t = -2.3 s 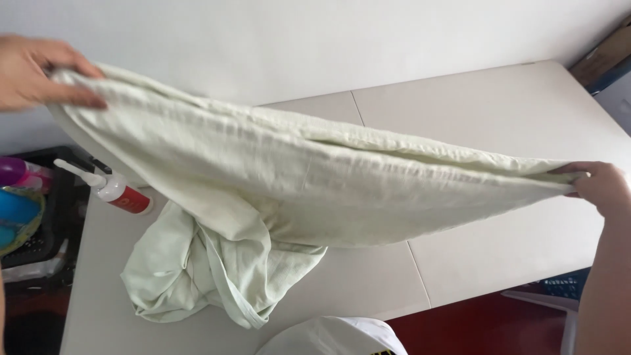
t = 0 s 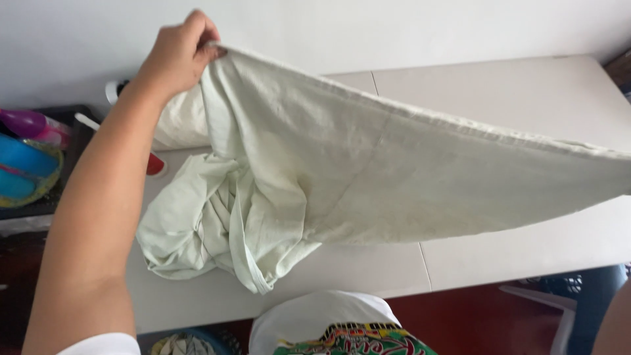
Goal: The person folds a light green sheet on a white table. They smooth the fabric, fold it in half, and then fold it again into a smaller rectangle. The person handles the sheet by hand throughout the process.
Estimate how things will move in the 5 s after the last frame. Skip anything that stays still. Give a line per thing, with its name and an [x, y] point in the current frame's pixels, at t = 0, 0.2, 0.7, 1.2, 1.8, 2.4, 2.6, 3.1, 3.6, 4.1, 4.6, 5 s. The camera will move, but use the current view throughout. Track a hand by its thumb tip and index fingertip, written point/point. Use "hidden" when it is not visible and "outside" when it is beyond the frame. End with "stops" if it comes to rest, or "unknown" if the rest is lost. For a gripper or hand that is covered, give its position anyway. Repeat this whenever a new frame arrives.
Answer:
light green sheet: [325, 177] [330, 180] [322, 198] [325, 201] [337, 185] [355, 199] [368, 190] [346, 193] [333, 189] [333, 187] [339, 189] [340, 200]
left hand: [221, 50]/[213, 44] [250, 56]/[244, 49] [312, 108]/[310, 101] [237, 94]/[248, 86] [251, 85]/[252, 77] [337, 118]/[342, 110] [393, 128]/[393, 118] [361, 157]/[349, 138] [380, 204]/[364, 169] [399, 194]/[384, 160] [354, 160]/[348, 150] [368, 175]/[369, 168]

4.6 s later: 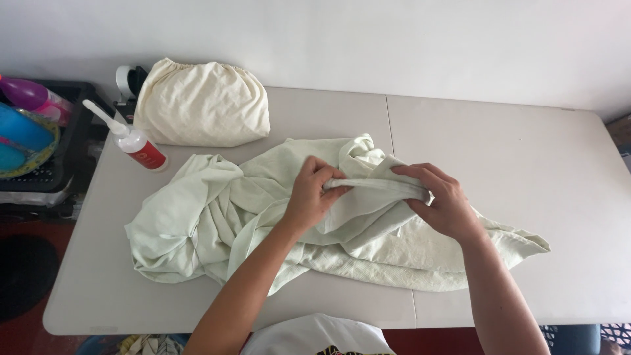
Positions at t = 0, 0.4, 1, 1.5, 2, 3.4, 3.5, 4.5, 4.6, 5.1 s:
light green sheet: [330, 217] [329, 232] [333, 222] [333, 218] [331, 215] [332, 223] [332, 222] [326, 225] stops
left hand: [349, 190]/[344, 179] [361, 210]/[363, 203] [362, 187]/[355, 179] [344, 171]/[334, 171] [337, 153]/[329, 157] [368, 178]/[359, 160] [372, 179]/[360, 156] [376, 208]/[365, 196] [383, 207]/[369, 196] [386, 216]/[369, 204]
right hand: [410, 201]/[397, 171] [384, 234]/[374, 162] [372, 213]/[375, 176] [387, 210]/[392, 197] [388, 198]/[386, 180] [355, 200]/[364, 160] [359, 196]/[366, 163] [391, 193]/[389, 183] [393, 192]/[392, 177] [379, 199]/[371, 182]

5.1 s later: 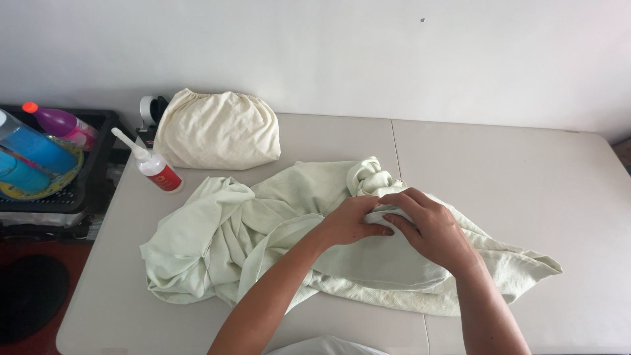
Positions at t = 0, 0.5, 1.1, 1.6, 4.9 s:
light green sheet: [335, 247] [336, 246] [336, 247] [338, 246] [367, 211]
left hand: [395, 234]/[379, 223] [392, 235]/[373, 225] [389, 236]/[369, 225] [368, 239]/[371, 222] [345, 212]/[342, 211]
right hand: [388, 218]/[380, 201] [386, 222]/[381, 205] [385, 218]/[380, 210] [438, 221]/[429, 215] unknown

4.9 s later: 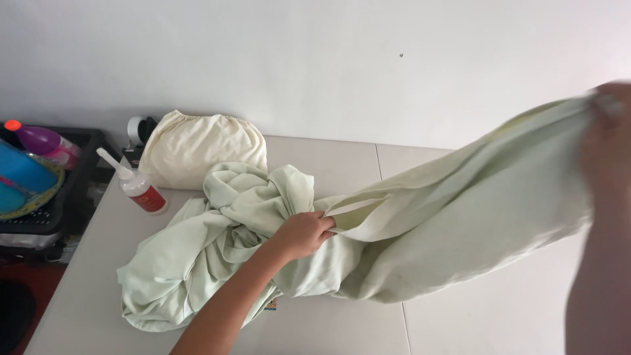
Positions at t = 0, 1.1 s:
light green sheet: [355, 232] [316, 243]
left hand: [333, 233]/[330, 232] [321, 286]/[343, 273]

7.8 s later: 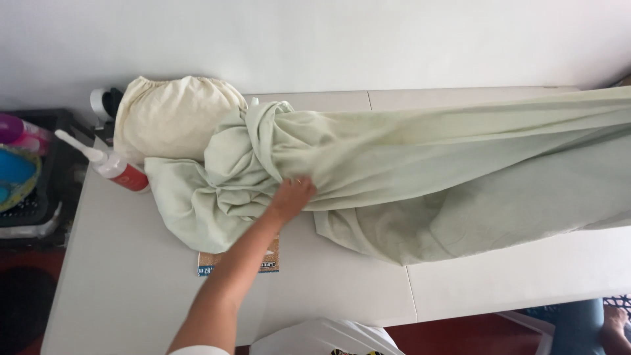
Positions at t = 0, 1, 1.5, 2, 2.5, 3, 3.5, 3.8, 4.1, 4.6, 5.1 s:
light green sheet: [380, 177] [388, 173] [389, 159] [390, 168] [384, 188] [388, 190] [345, 196] [321, 197] [313, 198] [321, 192] [337, 201]
left hand: [302, 186]/[304, 182] [321, 191]/[306, 174] [235, 34]/[231, 45] [230, 50]/[229, 63] [162, 85]/[153, 103] [179, 88]/[190, 90] [275, 105]/[261, 113] [327, 144]/[316, 146] [322, 179]/[329, 149] [276, 180]/[283, 181] [304, 215]/[311, 210]

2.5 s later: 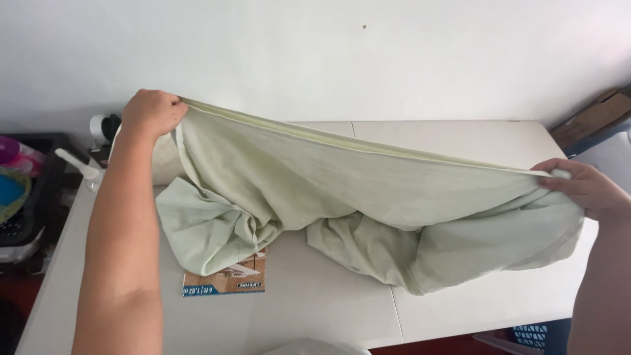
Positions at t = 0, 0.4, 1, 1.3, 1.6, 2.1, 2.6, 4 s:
light green sheet: [365, 197] [368, 200] [331, 208] [310, 206] [302, 208] [310, 205] [325, 215] [341, 216]
left hand: [175, 108]/[166, 123] [190, 110]/[198, 113] [270, 127]/[258, 134] [315, 159]/[305, 162] [310, 189]/[316, 163] [269, 195]/[276, 197] [294, 231]/[301, 227] [261, 203]/[266, 195]
right hand: [537, 177]/[531, 175] [546, 178]/[552, 174] [452, 166]/[455, 157] [316, 189]/[322, 139] [334, 169]/[332, 161] [392, 159]/[385, 150] [437, 151]/[429, 141] [481, 160]/[474, 144]

